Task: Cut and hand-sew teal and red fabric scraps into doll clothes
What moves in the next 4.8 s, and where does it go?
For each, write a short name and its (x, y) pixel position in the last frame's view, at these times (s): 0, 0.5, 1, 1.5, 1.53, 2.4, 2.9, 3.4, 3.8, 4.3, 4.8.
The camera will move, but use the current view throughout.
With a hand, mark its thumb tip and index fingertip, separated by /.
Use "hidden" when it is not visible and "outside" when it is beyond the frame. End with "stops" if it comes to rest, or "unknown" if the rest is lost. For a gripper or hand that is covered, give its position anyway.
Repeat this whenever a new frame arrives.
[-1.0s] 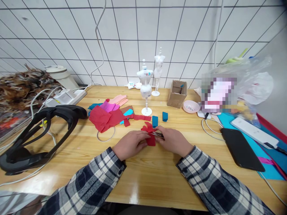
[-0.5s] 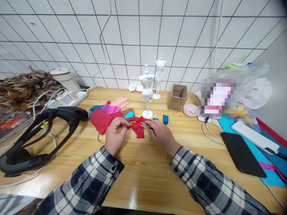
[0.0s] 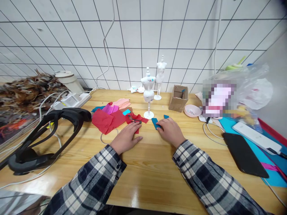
long teal fabric strip: (156, 123) (147, 137) (152, 144) (154, 142) (154, 142) (154, 132) (153, 132) (151, 133) (149, 142) (149, 134) (150, 128)
left hand: (142, 138)/(143, 126) (146, 137)/(146, 128) (148, 142)/(150, 129) (142, 140)/(145, 124) (142, 139)/(145, 124) (150, 140)/(148, 129) (148, 139)/(148, 128) (150, 139)/(147, 139) (146, 137)/(146, 130) (141, 130)/(143, 130) (134, 125)/(133, 124)
right hand: (159, 127)/(157, 125) (154, 135)/(150, 135) (147, 143)/(148, 127) (159, 136)/(155, 129) (160, 137)/(155, 129) (146, 145)/(147, 140) (148, 144)/(148, 140) (151, 138)/(151, 132) (152, 141)/(154, 139) (159, 131)/(160, 132) (180, 128)/(180, 127)

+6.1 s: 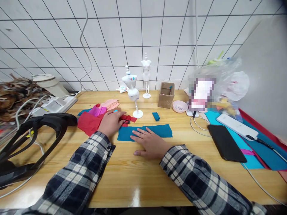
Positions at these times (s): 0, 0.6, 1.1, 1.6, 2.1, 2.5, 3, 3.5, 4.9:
small metal thread snips: (126, 122) (125, 121) (127, 122) (129, 123) (134, 131) (130, 126) (133, 132) (135, 131) (129, 131)
thin white tape roll: (96, 139) (96, 139) (96, 139) (96, 139) (96, 139) (96, 139) (96, 139) (96, 139) (103, 137)
left hand: (125, 120)/(126, 115) (123, 123)/(123, 123) (123, 119)/(123, 119) (126, 125)/(126, 124) (132, 132)/(132, 133) (129, 129)/(129, 129) (131, 134)/(130, 135) (134, 133)/(132, 134) (109, 139)/(103, 141)
right hand: (134, 155)/(130, 137) (135, 156)/(131, 139) (136, 157)/(131, 139) (137, 154)/(134, 138) (151, 141)/(150, 123) (140, 150)/(134, 138) (156, 132)/(155, 121) (144, 145)/(138, 141) (144, 138)/(139, 133)

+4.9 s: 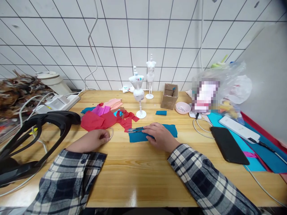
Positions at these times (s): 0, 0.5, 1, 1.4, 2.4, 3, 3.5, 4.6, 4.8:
thin white tape roll: (107, 135) (143, 138) (148, 132) (147, 133) (149, 131) (147, 132) stops
left hand: (113, 137)/(107, 139) (140, 141)/(138, 143) (143, 141)/(147, 144) (140, 141)/(143, 145) (140, 141)/(146, 141) (141, 144)/(146, 146) (141, 145)/(142, 148) (137, 141)/(138, 148) (139, 140)/(140, 145)
right hand: (148, 137)/(142, 133) (147, 134)/(144, 130) (155, 126)/(151, 128) (154, 128)/(150, 126) (153, 123)/(150, 127) (150, 126)/(148, 132) (148, 130)/(146, 123) (152, 129)/(150, 133) (152, 128)/(147, 126)

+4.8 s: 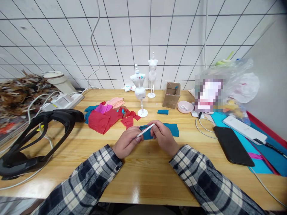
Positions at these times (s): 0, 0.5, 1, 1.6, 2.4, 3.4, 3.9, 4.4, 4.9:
thin white tape roll: (146, 130) (145, 131) (143, 134) (139, 133) (142, 128) (140, 129) (138, 129) (140, 129) (143, 131)
left hand: (140, 138)/(141, 144) (144, 141)/(147, 142) (145, 138)/(144, 141) (146, 134)/(140, 136) (147, 137)/(148, 128) (146, 136)/(147, 128) (145, 136)/(147, 126) (145, 136)/(147, 128) (144, 134)/(146, 132)
right hand: (153, 127)/(149, 125) (147, 137)/(143, 131) (152, 129)/(151, 133) (143, 136)/(145, 135) (146, 133)/(147, 130) (147, 132)/(146, 131) (150, 133)/(146, 129) (148, 132)/(148, 127) (154, 126)/(154, 128)

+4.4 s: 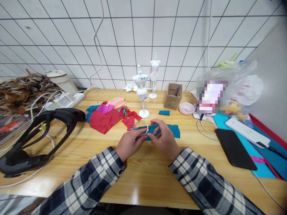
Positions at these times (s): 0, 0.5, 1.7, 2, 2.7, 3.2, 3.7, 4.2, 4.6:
thin white tape roll: (141, 130) (145, 131) (130, 120) (112, 114) (112, 122) stops
narrow white tape strip: hidden hidden (152, 130) (148, 131) (144, 130) (144, 132) (144, 133) (136, 140) (136, 139)
left hand: (146, 137)/(148, 129) (145, 135)/(147, 133) (129, 122)/(131, 125) (111, 113)/(116, 115) (134, 129)/(135, 130) (140, 139)/(141, 138) (136, 132)/(138, 128) (133, 138)/(135, 134) (132, 138)/(135, 134)
right hand: (149, 133)/(150, 128) (156, 127)/(155, 129) (160, 131)/(156, 132) (164, 131)/(159, 133) (154, 128)/(154, 130) (142, 143)/(137, 134) (146, 133)/(146, 136) (138, 139)/(141, 143) (138, 137)/(140, 141)

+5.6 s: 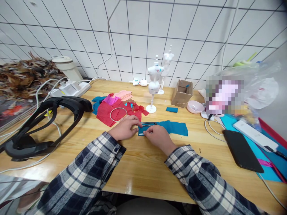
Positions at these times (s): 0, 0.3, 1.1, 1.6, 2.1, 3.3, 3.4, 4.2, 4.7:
narrow white tape strip: (142, 134) (143, 134) (145, 134) (147, 134) (147, 134) (153, 135) stops
left hand: (139, 130)/(142, 128) (143, 133)/(142, 128) (141, 133)/(142, 127) (142, 133)/(142, 127) (141, 133)/(142, 127) (150, 133)/(151, 131) stops
right hand: (144, 132)/(146, 137) (145, 132)/(146, 136) (150, 132)/(151, 138) (154, 133)/(158, 138) (154, 133)/(157, 137) (155, 130)/(160, 137) (156, 130)/(161, 137) (157, 133)/(162, 135) (159, 132)/(164, 135)

